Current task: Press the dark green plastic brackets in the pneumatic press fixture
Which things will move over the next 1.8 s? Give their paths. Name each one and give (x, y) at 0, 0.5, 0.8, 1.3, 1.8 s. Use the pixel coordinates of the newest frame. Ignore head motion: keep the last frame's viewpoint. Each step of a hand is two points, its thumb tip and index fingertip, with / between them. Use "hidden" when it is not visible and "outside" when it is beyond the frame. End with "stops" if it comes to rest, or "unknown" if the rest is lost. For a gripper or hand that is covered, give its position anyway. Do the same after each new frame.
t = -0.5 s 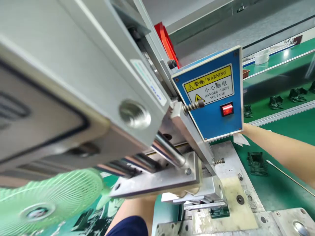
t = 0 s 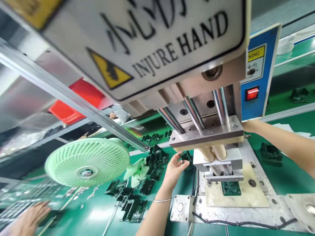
dark green plastic bracket: (186, 157) (185, 161) (190, 160) (191, 163) (192, 163)
white wiping cloth: hidden (264, 164) (273, 166) (280, 167) (288, 168)
left hand: (192, 164)/(186, 155) (193, 168)/(188, 155) (193, 166)/(189, 156) (194, 172)/(190, 157) (194, 173)/(191, 157)

